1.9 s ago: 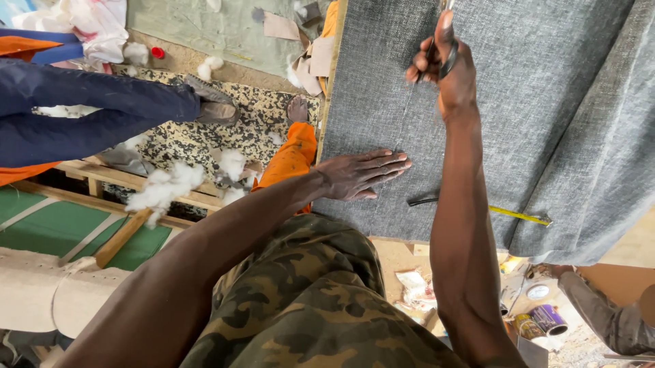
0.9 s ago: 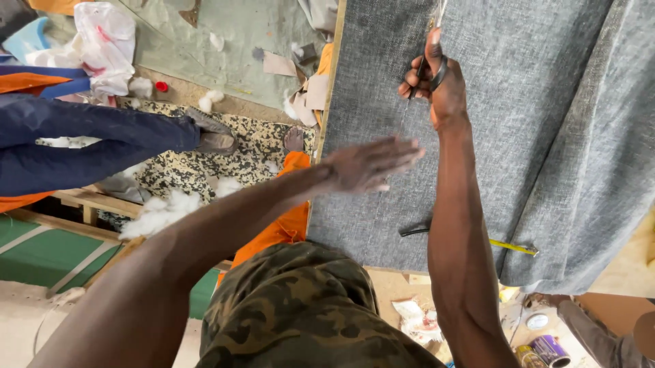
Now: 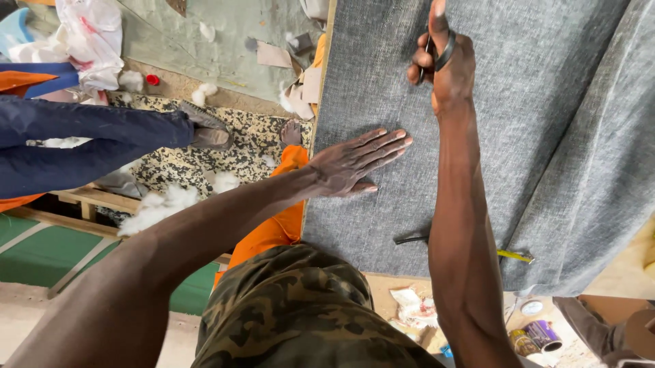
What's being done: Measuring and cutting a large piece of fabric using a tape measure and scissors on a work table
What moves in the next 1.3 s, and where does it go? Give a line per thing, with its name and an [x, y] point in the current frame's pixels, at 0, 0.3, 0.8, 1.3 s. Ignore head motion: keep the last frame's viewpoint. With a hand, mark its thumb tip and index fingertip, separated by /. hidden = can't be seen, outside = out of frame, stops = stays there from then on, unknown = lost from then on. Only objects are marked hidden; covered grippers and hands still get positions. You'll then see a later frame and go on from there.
left hand: [381, 188]/[405, 149] [394, 69]/[392, 17] [409, 61]/outside [416, 88]/outside
right hand: [437, 7]/[418, 46] [429, 21]/[411, 47] [439, 7]/[412, 45] [434, 6]/[418, 31]

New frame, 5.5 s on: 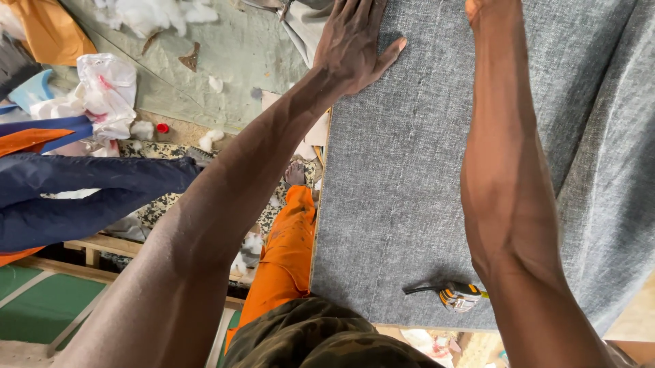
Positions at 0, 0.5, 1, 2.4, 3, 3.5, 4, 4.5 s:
left hand: [408, 39]/outside [407, 39]/outside [404, 39]/outside [417, 46]/outside [431, 25]/outside outside [451, 25]/outside [456, 32]/outside

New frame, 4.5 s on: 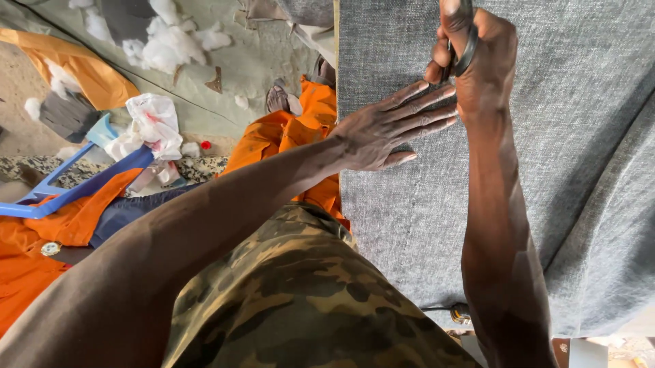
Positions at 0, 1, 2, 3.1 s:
black-handled scissors: [462, 31] outside outside hidden
right hand: outside/[438, 39] outside outside unknown

